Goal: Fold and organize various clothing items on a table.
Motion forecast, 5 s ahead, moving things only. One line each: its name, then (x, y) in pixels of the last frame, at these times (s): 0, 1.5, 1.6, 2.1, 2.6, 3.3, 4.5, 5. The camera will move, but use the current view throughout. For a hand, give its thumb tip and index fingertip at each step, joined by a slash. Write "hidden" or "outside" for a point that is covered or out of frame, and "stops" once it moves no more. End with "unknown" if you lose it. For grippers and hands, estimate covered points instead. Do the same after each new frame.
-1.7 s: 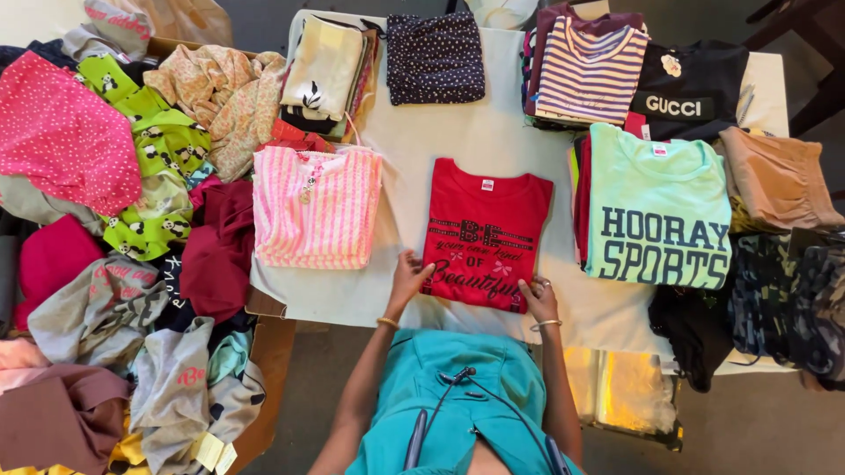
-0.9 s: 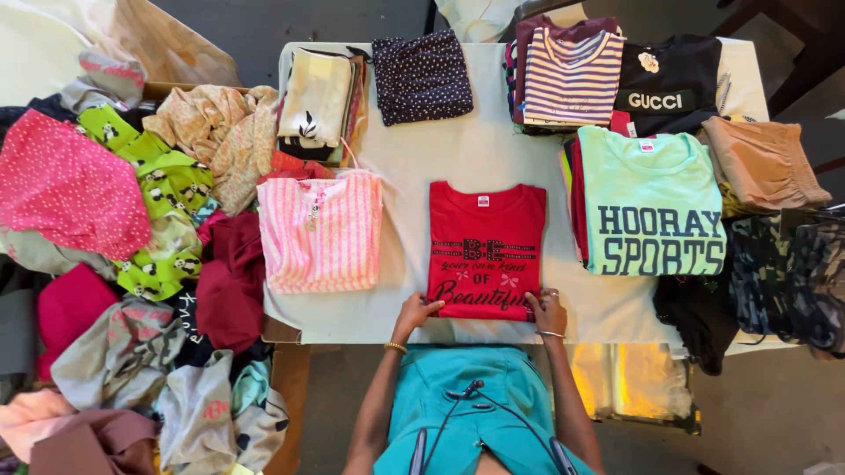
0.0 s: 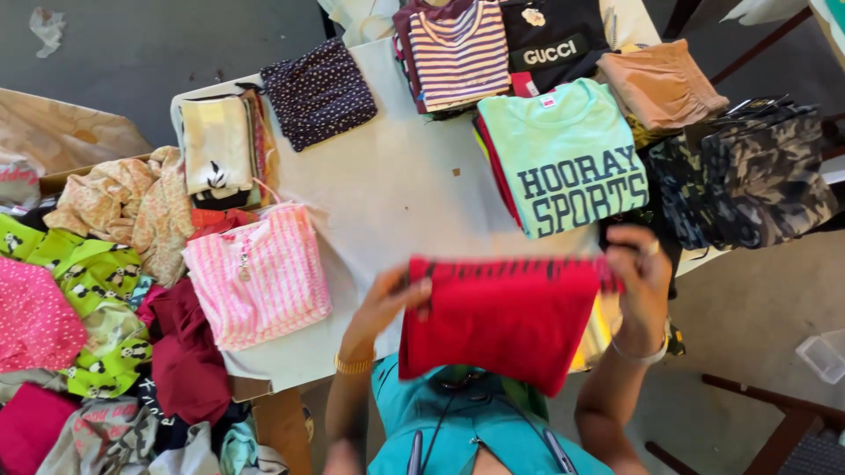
red printed T-shirt: (499, 317) (581, 83) (599, 63) (560, 165) (563, 165) (566, 165) (571, 162) (575, 165)
left hand: (426, 285)/(435, 278) (532, 84)/(530, 91) (546, 67)/(542, 69) (537, 230)/(514, 218) (528, 169)/(504, 172) (522, 134)/(493, 120) (519, 297)/(490, 254) (463, 306)/(453, 289)
right hand: (614, 254)/(617, 238) (644, 54)/(646, 41) (670, 31)/(673, 12) (630, 189)/(631, 180) (619, 127)/(618, 128) (595, 106)/(627, 79) (582, 136)/(608, 106) (563, 232)/(548, 200)

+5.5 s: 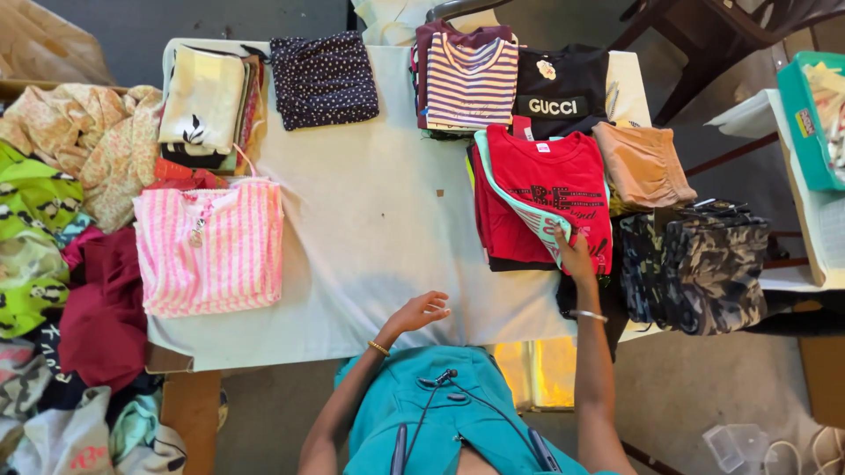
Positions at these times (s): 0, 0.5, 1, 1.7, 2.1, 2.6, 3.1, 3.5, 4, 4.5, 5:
red printed T-shirt: (560, 191) (573, 186) (572, 186) (387, 285) (360, 285) (363, 223) (376, 243) (367, 250) stops
mint Hooray Sports T-shirt: (526, 208) (539, 186) (511, 170) (317, 270) (285, 266) (290, 202) (380, 241) (373, 252) stops
navy polka-dot garment: (323, 79) (323, 79) (323, 79) (323, 79) (323, 79) (323, 79) (323, 79) (324, 102) (348, 170) (382, 267) (363, 256)
left hand: (448, 312)/(447, 298) (506, 219)/(527, 219) (523, 185)/(554, 184) (343, 230)/(391, 220) (318, 233)/(369, 223) (278, 257)/(330, 245) (317, 232)/(314, 227) (304, 130)/(273, 143) (295, 202)/(299, 204) (310, 274)/(300, 280) (310, 306)/(310, 306)
right hand: (549, 230)/(545, 225) (567, 227)/(566, 216) (579, 241)/(610, 210) (478, 342)/(465, 298) (455, 274)/(412, 267) (417, 262)/(421, 245) (428, 264)/(437, 251) (372, 149)/(386, 136) (378, 201)/(385, 191) (433, 274)/(436, 261) (421, 302)/(429, 293)

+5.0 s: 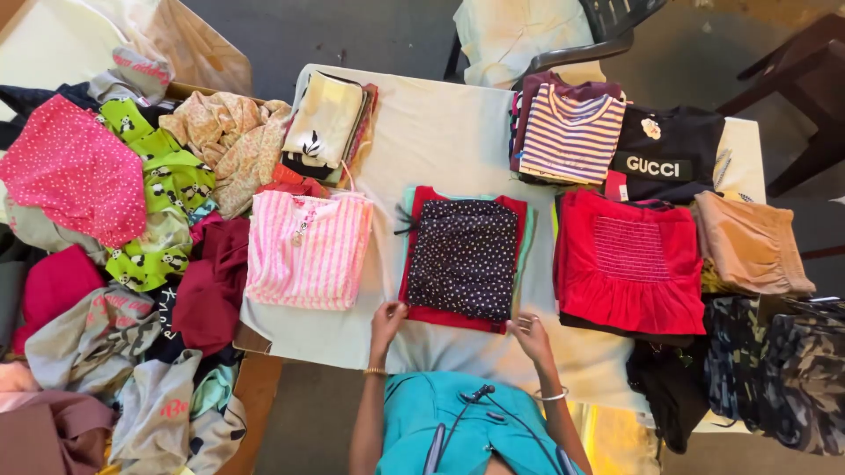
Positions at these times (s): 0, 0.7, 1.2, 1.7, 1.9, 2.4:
red printed T-shirt: (462, 260) (468, 261) (466, 256) (469, 297) (472, 272) (477, 124)
mint Hooray Sports T-shirt: (466, 259) (471, 257) (469, 253) (467, 283) (471, 256) (421, 67)
navy polka-dot garment: (461, 257) (467, 256) (466, 252) (471, 285) (475, 255) (480, 117)
left hand: (403, 297)/(401, 297) (430, 281)/(405, 281) (430, 282)/(398, 271) (426, 297)/(432, 284) (426, 262)/(432, 244) (420, 166)/(406, 154)
right hand: (509, 314)/(516, 307) (496, 292)/(507, 294) (501, 286)/(507, 277) (523, 299)/(517, 293) (530, 254)/(522, 252) (535, 174)/(549, 166)

